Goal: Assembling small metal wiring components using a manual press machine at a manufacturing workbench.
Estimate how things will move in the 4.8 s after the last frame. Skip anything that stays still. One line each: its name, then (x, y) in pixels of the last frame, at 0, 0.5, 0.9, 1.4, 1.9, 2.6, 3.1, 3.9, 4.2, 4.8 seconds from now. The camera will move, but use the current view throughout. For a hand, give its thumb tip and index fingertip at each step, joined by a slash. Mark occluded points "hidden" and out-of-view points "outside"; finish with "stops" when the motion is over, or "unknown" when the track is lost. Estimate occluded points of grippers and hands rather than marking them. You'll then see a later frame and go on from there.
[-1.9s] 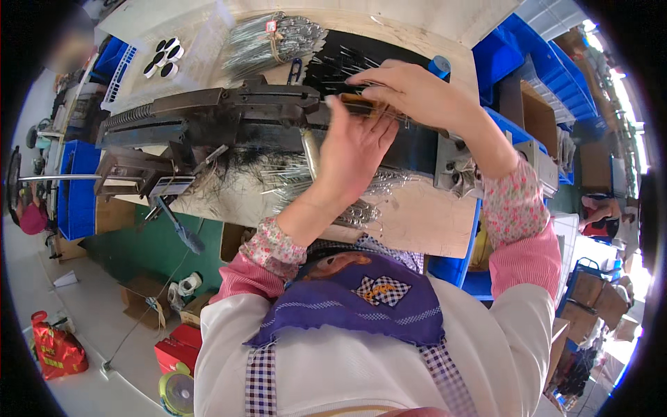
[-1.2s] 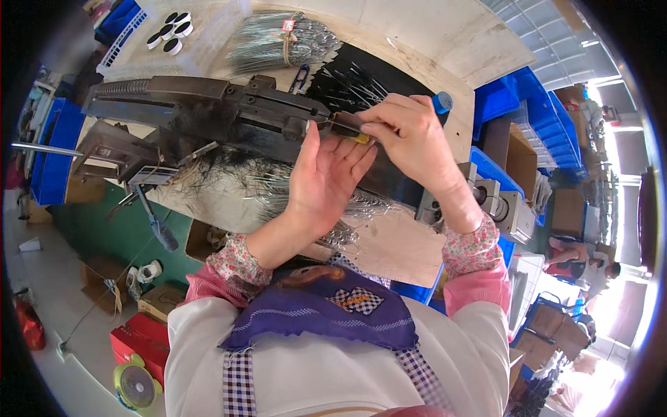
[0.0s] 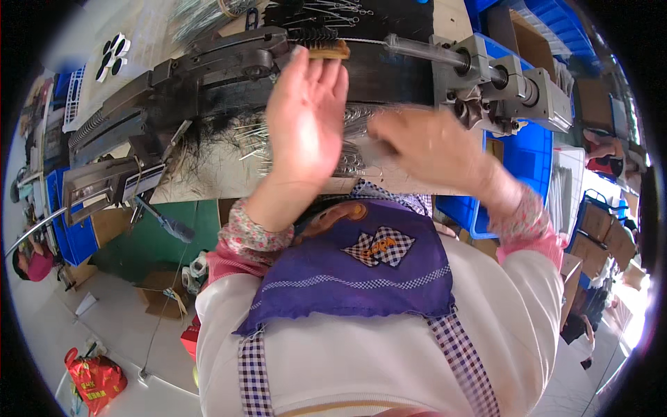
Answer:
small yellow channel block: (327, 50) (347, 90) (347, 90) (347, 90) (347, 90) (347, 90) (347, 90) (400, 120) (459, 65) (337, 38)
flat grey metal plate: (373, 149) (468, 148) (442, 110) (385, 49) (338, 8) (327, 34) (295, 41) (414, 108) (487, 53) (341, 9)
silver clamp lever: (304, 108) (304, 108) (304, 108) (302, 104) (204, 112) (235, 112) (261, 113) (273, 110) stops
blue-handled lever: (175, 228) (164, 223) (155, 219) (172, 237) stops
looped metal brush wire: (360, 41) (360, 41) (360, 41) (349, 43) outside hidden hidden hidden hidden hidden
looped metal brush wire: hidden (428, 140) (441, 123) hidden hidden (277, 39) (308, 39) (357, 43) stops
left hand: (296, 52)/(322, 47) (184, 206)/(144, 204) (182, 210)/(152, 209) (303, 127)/(317, 133) (248, 163)/(260, 155) (259, 73)/(263, 60) (245, 84)/(279, 79) (195, 143)/(213, 145) (364, 47)/(373, 66) (318, 42)/(338, 56)
right hand: (387, 141)/(377, 126) (454, 144)/(455, 134) (495, 107)/(493, 104) (402, 48)/(386, 35) (364, 16)/(358, 9) (316, 42)/(307, 28) (296, 50)/(293, 37) (401, 101)/(411, 91) (464, 48)/(466, 38) (338, 28)/(330, 26)

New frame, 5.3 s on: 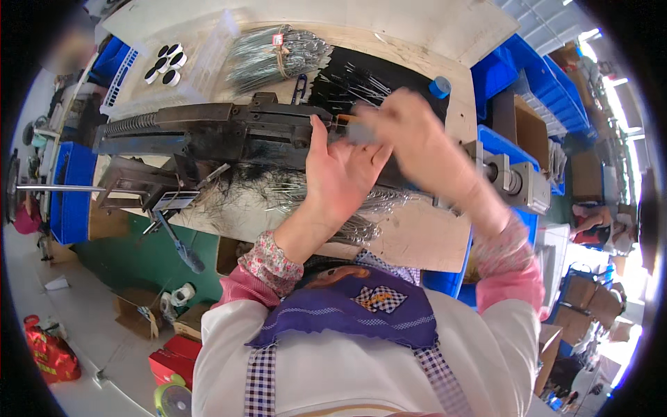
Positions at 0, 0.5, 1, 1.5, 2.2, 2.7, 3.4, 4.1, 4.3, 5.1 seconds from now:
small yellow channel block: (347, 122) (354, 126) (344, 120) (380, 158) (391, 158) (391, 158) (391, 158) (391, 158) (391, 158) (391, 150)
flat grey metal plate: (361, 131) (356, 121) (373, 179) (385, 227) (422, 196) (465, 158) (388, 145) (371, 122) (350, 115) (389, 143)
silver clamp lever: (322, 178) (322, 178) (322, 178) (322, 178) (322, 178) (322, 178) (260, 163) (326, 179) stops
blue-handled lever: (189, 256) (189, 256) (189, 256) (189, 256) (148, 261) (187, 258) stops
looped metal brush wire: hidden hidden hidden hidden (414, 209) (328, 165) (206, 170) (350, 119) (328, 116) (378, 127)
left hand: (310, 117)/(373, 120) (308, 123)/(363, 121) (303, 116)/(351, 124) (372, 149)/(379, 147) (159, 254)/(129, 256) (333, 208)/(339, 209) (237, 186)/(252, 188) (331, 133)/(336, 127) (308, 165)/(322, 166) (203, 171)/(223, 177)
right hand: (389, 133)/(370, 113) (378, 124)/(371, 116) (376, 141)/(376, 131) (390, 225)/(385, 212) (447, 201)/(447, 191) (440, 155)/(436, 140) (403, 133)/(394, 125) (364, 129)/(359, 114) (346, 120)/(344, 106) (398, 148)/(397, 136)

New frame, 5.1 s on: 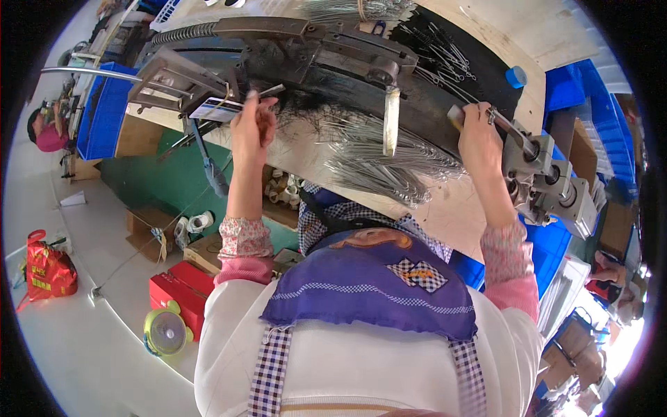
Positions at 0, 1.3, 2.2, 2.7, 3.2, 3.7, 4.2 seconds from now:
small yellow channel block: (457, 121) (441, 83) (431, 79) (432, 77) (431, 91) (433, 126) (433, 126)
flat grey metal plate: (456, 114) (463, 58) (432, 73) (459, 54) (432, 141) (409, 197) (452, 208)
left hand: (254, 95)/(274, 105) (428, 76)/(450, 103) (385, 61)/(438, 72) (372, 60)/(429, 83) (412, 73)/(430, 86) (275, 157)/(251, 120) (249, 147)/(214, 128)
right hand: (465, 121)/(466, 108) (452, 74)/(438, 67) (454, 84)/(447, 75) (471, 82)/(469, 59) (457, 137)/(456, 124) (416, 199)/(411, 190) (450, 205)/(451, 192)

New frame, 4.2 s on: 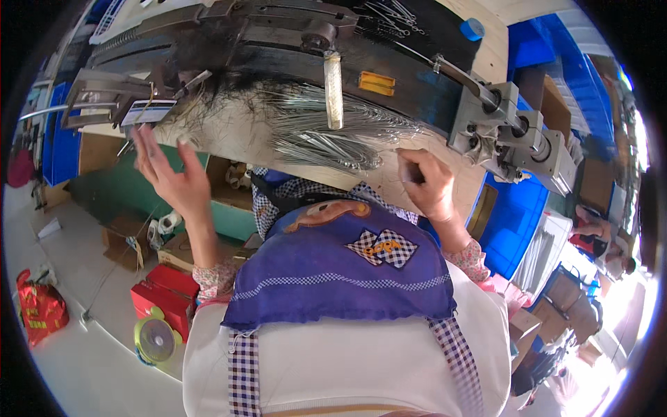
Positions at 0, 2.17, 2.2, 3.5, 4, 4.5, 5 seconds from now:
small yellow channel block: (376, 83) (376, 83) (376, 83) (483, 112) (379, 43) (357, 33) (367, 34)
flat grey metal plate: (411, 172) (349, 29) (348, 29) hidden (405, 18) (373, 46) (384, 30)
silver clamp lever: (333, 92) (246, 56) (266, 58) (311, 77) stops
looped metal brush wire: hidden (328, 26) (328, 25) (397, 45) stops
left hand: (184, 141)/(146, 131) (244, 23)/(291, 24) (275, 33)/(319, 43) (383, 41)/(391, 60) (364, 38)/(385, 61) (315, 23)/(384, 32) (312, 26)/(377, 33)
right hand: (408, 169)/(406, 154) (347, 38)/(346, 28) (346, 38)/(345, 28) (493, 103)/(490, 87) (393, 34)/(381, 31) (418, 46)/(393, 22) (399, 37)/(393, 30)

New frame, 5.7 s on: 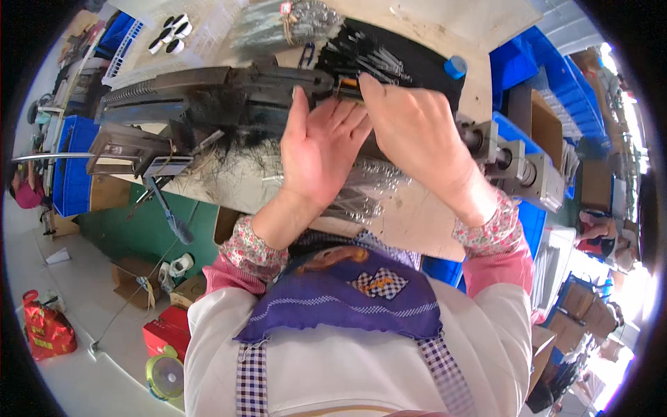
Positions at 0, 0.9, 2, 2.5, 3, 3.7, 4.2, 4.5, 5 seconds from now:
small yellow channel block: (349, 88) (390, 129) (390, 129) (390, 129) (390, 129) (390, 129) (389, 141) (447, 178) (360, 90)
flat grey metal plate: hidden (433, 203) (406, 111) (393, 107) (379, 104) (336, 86) (388, 128) (465, 165) hidden
silver clamp lever: (314, 136) (314, 136) (340, 129) (248, 133) (248, 133) (316, 138) (322, 149) stops
looped metal brush wire: (386, 98) (386, 98) (381, 100) (387, 48) hidden hidden hidden hidden hidden
looped metal brush wire: hidden (397, 199) (350, 121) (375, 178) (363, 109) (365, 107) stops
left hand: (296, 87)/(348, 100) (221, 188)/(186, 166) (373, 151)/(387, 169) (362, 187)/(361, 190) (335, 104)/(343, 93) (344, 147)/(334, 140) (203, 147)/(219, 147) (422, 132)/(413, 158) (360, 94)/(373, 114)
right hand: (382, 108)/(381, 94) (424, 208)/(425, 199) (422, 116)/(407, 98) (400, 54)/(402, 48) (381, 105)/(373, 91) (345, 93)/(351, 85) (391, 130)/(402, 128) (449, 162)/(457, 160) (378, 98)/(360, 87)

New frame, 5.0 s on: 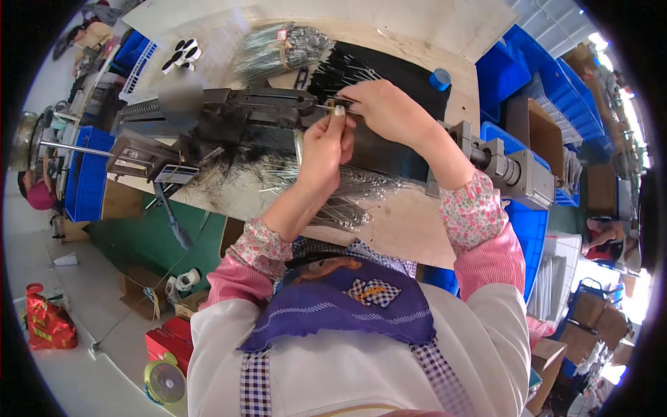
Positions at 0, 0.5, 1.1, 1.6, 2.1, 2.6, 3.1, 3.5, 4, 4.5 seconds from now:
small yellow channel block: (340, 104) (338, 106) (329, 103) (333, 103) (327, 101) (359, 135) stops
flat grey metal plate: hidden hidden (342, 101) (344, 98) (355, 165) (361, 216) (367, 187) (372, 159) (378, 119) (370, 115)
silver clamp lever: (299, 149) (299, 149) (299, 149) (299, 149) (299, 149) (299, 149) (299, 149) (299, 149) (316, 146) (231, 140)
blue-handled lever: (179, 232) (179, 232) (179, 232) (179, 232) (179, 232) (179, 232) (139, 241) (166, 242) stops
looped metal brush wire: hidden hidden hidden hidden hidden hidden (394, 187) (375, 195) (328, 148) (256, 184)
left hand: (340, 108)/(352, 125) (308, 98)/(362, 99) (295, 103)/(351, 102) (298, 97)/(357, 99) (295, 97)/(346, 98) (354, 144)/(363, 140) (147, 240)/(120, 236) (320, 215)/(298, 160) (336, 164)/(344, 178) (230, 170)/(253, 174)
right hand: (358, 112)/(342, 102) (375, 89)/(368, 77) (357, 105)/(352, 100) (363, 97)/(358, 91) (361, 124)/(354, 106) (374, 216)/(368, 208) (419, 194)/(420, 183) (412, 186)/(410, 177) (388, 123)/(379, 107) (388, 118)/(380, 112)

